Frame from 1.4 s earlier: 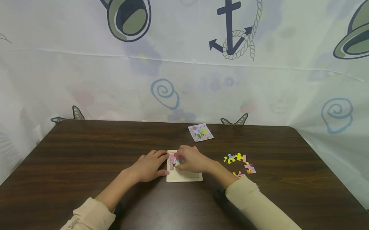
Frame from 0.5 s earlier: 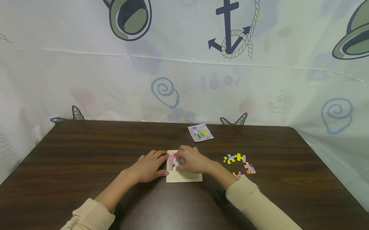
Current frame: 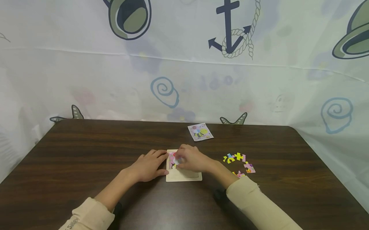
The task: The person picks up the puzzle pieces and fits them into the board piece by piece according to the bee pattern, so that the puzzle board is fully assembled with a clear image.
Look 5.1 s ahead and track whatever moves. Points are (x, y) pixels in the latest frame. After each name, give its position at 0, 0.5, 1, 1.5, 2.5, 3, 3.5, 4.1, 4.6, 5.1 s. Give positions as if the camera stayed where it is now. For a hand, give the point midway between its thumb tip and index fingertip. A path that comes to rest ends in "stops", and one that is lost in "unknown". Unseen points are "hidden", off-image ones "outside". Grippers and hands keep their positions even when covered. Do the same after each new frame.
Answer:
right hand: (171, 164) (174, 163) (188, 158) (211, 155) (226, 158) (226, 158) (224, 157) (225, 159) stops

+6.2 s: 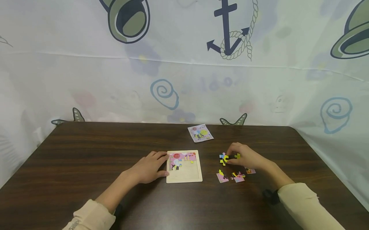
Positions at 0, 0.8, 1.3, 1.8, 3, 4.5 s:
blue and yellow striped puzzle piece: (224, 158) (210, 157) (197, 161) (184, 166) stops
right hand: (222, 160) (208, 159) (195, 162) (183, 166) (181, 167) (180, 165)

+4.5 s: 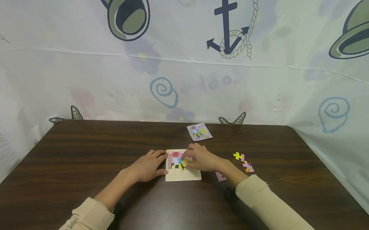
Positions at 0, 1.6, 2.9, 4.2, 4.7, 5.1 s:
yellow and pink bee-face puzzle piece: (239, 157) (239, 157) (239, 156) (237, 156) (230, 154) (222, 155)
right hand: (180, 164) (228, 152) (237, 158) (236, 157) (230, 156) (222, 156)

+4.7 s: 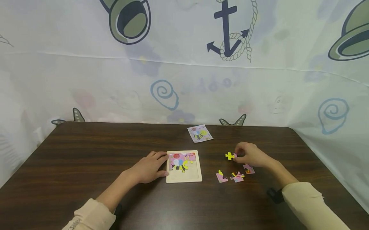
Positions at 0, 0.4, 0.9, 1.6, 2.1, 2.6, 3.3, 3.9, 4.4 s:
yellow and pink bee-face puzzle piece: (231, 156) (222, 156) (208, 159) (194, 164) stops
right hand: (230, 157) (222, 157) (208, 160) (193, 165) (191, 166) stops

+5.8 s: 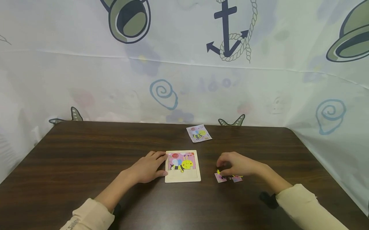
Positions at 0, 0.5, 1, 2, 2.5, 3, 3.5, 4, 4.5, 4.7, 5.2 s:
pink corner puzzle piece with bee tail: (220, 177) (220, 177) (220, 177) (220, 177) (220, 176) (220, 174) (216, 171) (206, 168) (194, 170) (190, 171) (181, 171)
right hand: (215, 171) (218, 177) (218, 178) (218, 178) (218, 177) (218, 175) (213, 172) (204, 170) (192, 171) (188, 172) (179, 173)

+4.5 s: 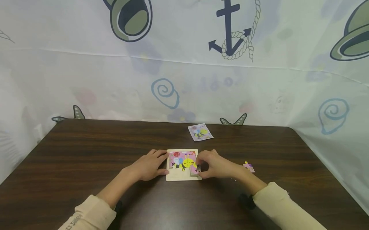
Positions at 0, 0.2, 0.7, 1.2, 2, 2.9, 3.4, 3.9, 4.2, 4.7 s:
pink corner puzzle piece with bee tail: (195, 169) (191, 170) (182, 170) (175, 171) stops
right hand: (193, 170) (189, 171) (180, 172) (174, 173) (172, 174) (171, 176) (171, 173) (187, 161) (203, 157) (228, 169)

